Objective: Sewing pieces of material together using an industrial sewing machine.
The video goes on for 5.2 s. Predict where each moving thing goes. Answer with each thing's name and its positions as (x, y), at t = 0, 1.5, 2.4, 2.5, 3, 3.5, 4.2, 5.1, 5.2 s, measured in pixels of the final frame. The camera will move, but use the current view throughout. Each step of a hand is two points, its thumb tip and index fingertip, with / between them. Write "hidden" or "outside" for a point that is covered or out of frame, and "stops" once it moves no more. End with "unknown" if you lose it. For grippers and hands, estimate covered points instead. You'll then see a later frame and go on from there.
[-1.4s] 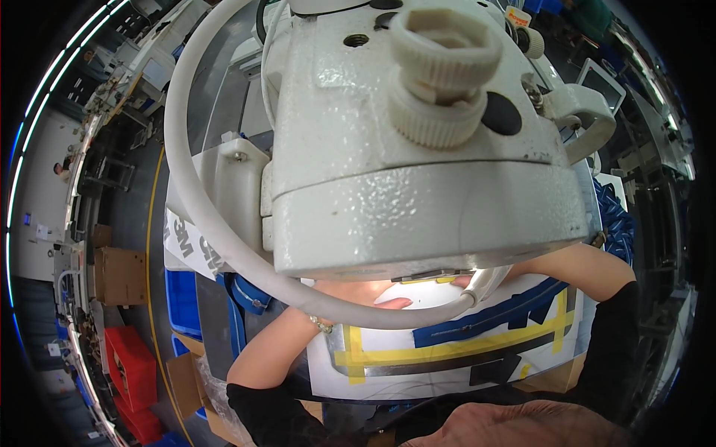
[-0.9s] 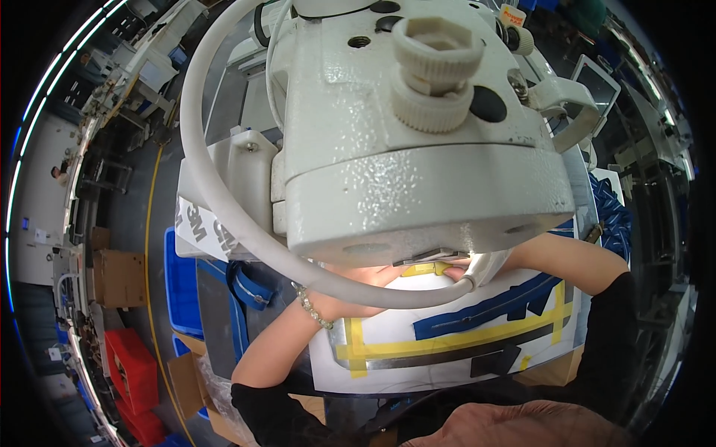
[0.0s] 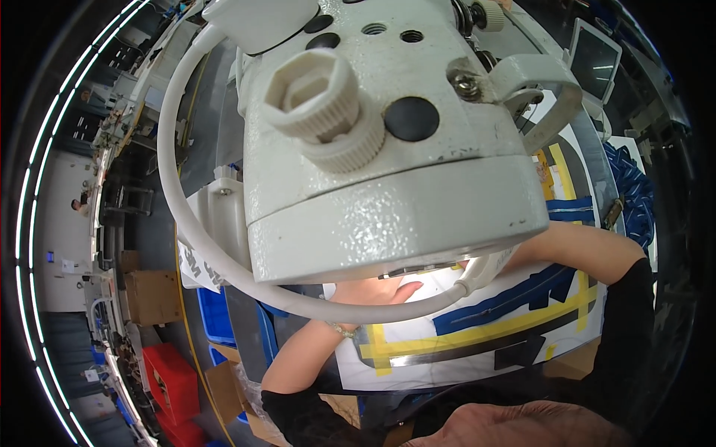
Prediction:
blue zipper strip: (565, 210) (573, 213) (554, 211) (556, 212) (552, 208) (551, 208) (549, 207) (558, 213) (562, 210)
left hand: (407, 284)/(403, 262) (425, 273)/(424, 261) (424, 270)/(419, 248) (423, 269)/(419, 246) (414, 271)/(411, 247) (416, 270)/(413, 246) (393, 231)/(395, 215) (425, 279)/(399, 245) (424, 277)/(394, 242)
right hand: (467, 265)/(466, 255) (490, 258)/(483, 252) (486, 261)/(475, 247) (487, 261)/(473, 248) (484, 264)/(467, 248) (483, 265)/(471, 250) (484, 264)/(463, 242) (476, 271)/(482, 252) (473, 251)/(482, 232)

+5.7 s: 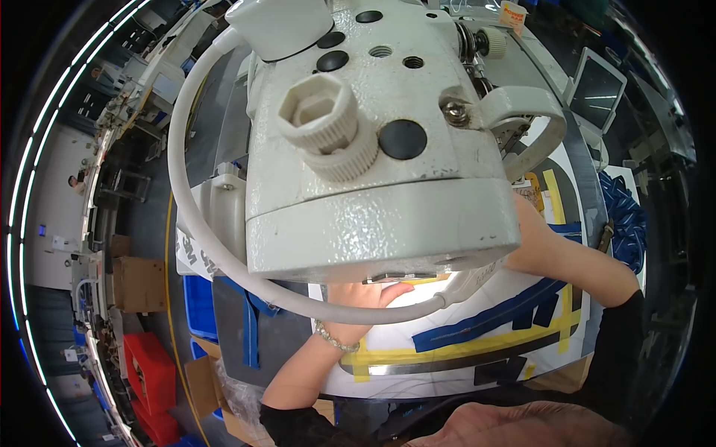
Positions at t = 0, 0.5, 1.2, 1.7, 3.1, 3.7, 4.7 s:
blue zipper strip: (562, 231) (558, 247) (549, 249) (559, 248) (580, 252) (503, 227) (542, 215)
blue zipper strip with end tab: (253, 307) (253, 307) (253, 307) (253, 307) (253, 307) (253, 307) (302, 306)
left hand: (409, 285)/(377, 275) (412, 287)/(393, 284) (396, 290)/(393, 279) (397, 289)/(387, 282) (403, 287)/(398, 265) (404, 282)/(406, 268) (405, 287)/(421, 276)
right hand: (474, 250)/(477, 225) (483, 267)/(464, 245) (451, 266)/(442, 253) (459, 263)/(448, 250) (478, 261)/(467, 256) (522, 242)/(513, 236) (557, 222)/(545, 220)

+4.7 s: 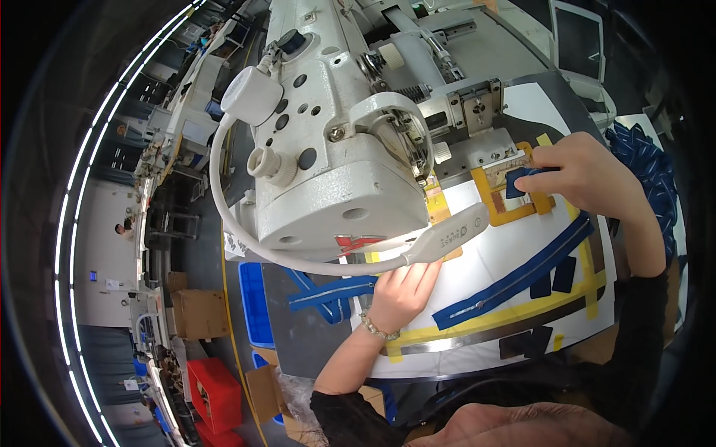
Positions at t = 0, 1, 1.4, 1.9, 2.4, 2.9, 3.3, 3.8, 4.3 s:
blue zipper strip: (524, 179) (487, 327) (470, 340) (480, 340) (475, 355) stops
blue zipper strip with end tab: (330, 296) (322, 309) (337, 320) stops
left hand: (420, 271)/(431, 258) (446, 333)/(449, 316) (450, 330)/(455, 320) (465, 337)/(468, 324) (457, 315)/(460, 282) (456, 316)/(448, 265) (454, 320)/(443, 263) (450, 319)/(442, 264) (446, 317)/(436, 262)
right hand: (543, 181)/(526, 182) (505, 358)/(483, 367) (485, 311)/(469, 298) (455, 265)/(444, 248) (463, 288)/(468, 292) (460, 293)/(462, 296) (460, 289)/(464, 295) (461, 286)/(468, 294) (462, 280)/(470, 292)

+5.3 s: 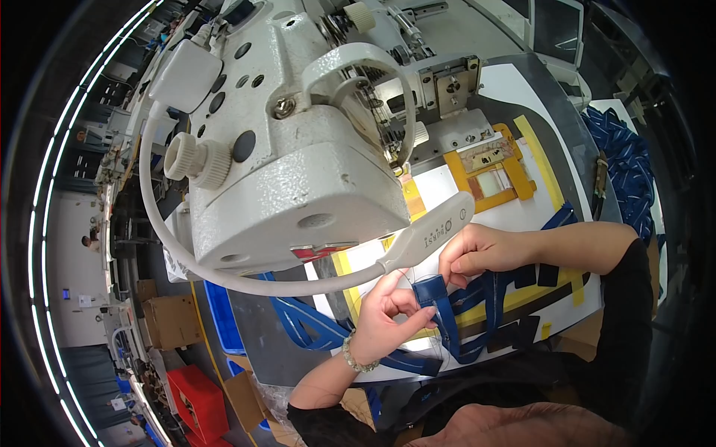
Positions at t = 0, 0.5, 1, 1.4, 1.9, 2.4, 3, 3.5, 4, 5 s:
blue zipper strip: (467, 353) (468, 347) (468, 350) (469, 351) (318, 327) (302, 297) (267, 297) stops
blue zipper strip with end tab: (313, 326) (313, 326) (313, 326) (313, 326) (280, 320) (271, 296) (256, 291) stops
small dark fabric patch: (526, 332) (526, 332) (526, 332) (526, 332) (526, 332) (526, 332) (526, 332) (526, 332) (525, 331) (508, 316)
left hand: (430, 311)/(411, 258) (431, 306)/(414, 258) (435, 322)/(418, 264) (432, 309)/(432, 279) (282, 278)/(247, 260) (359, 331)/(361, 309) (322, 268)/(322, 259) (346, 268)/(349, 264) (365, 270)/(359, 268) (460, 302)/(474, 274)
right hand: (453, 273)/(450, 291) (434, 269)/(450, 277) (435, 257)/(458, 265) (437, 254)/(450, 267) (438, 265)/(429, 278) (445, 266)/(436, 274) (466, 262)/(461, 256) (525, 245)/(523, 231) (525, 348)/(530, 315) (511, 301)/(501, 295)

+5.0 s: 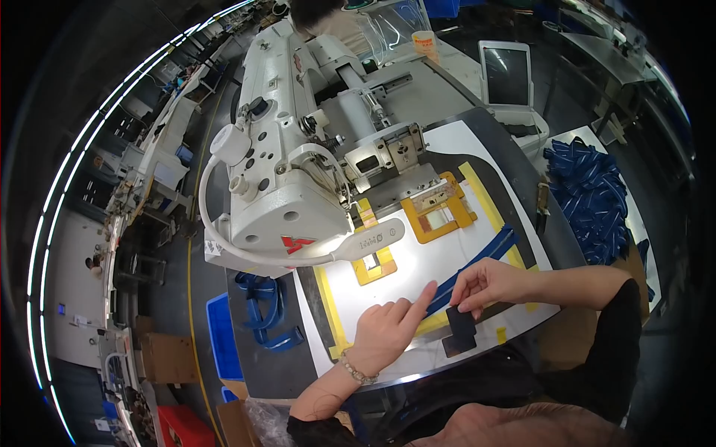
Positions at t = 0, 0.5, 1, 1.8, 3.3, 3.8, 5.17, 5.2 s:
small dark fabric patch: (461, 323) (411, 294) (416, 299) (408, 300) (409, 292) stops
left hand: (417, 313)/(422, 286) (406, 311)/(412, 295) (406, 317)/(414, 296) (414, 316)/(414, 302) (407, 307)/(400, 301) (407, 307)/(403, 298) (401, 294)/(394, 296) (401, 294)/(394, 296)
right hand: (461, 309)/(453, 306) (415, 284)/(405, 280) (419, 290)/(415, 287) (418, 300)/(419, 296) (422, 301)/(412, 284) (421, 285)/(416, 285) (418, 295)/(410, 285) (418, 295)/(410, 285)

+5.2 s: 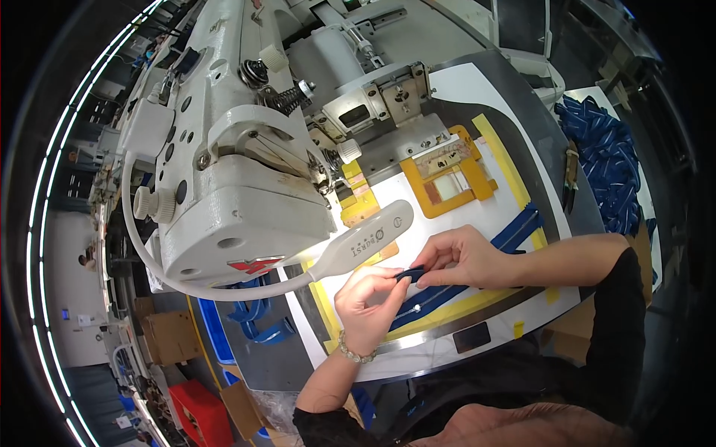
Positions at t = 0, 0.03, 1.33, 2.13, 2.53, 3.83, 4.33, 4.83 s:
left hand: (405, 281)/(397, 285) (405, 281)/(396, 285) (401, 277)/(392, 285) (404, 274)/(393, 279) (404, 275)/(393, 280) (405, 274)/(396, 287) (407, 272)/(385, 293) (398, 273)/(391, 269)

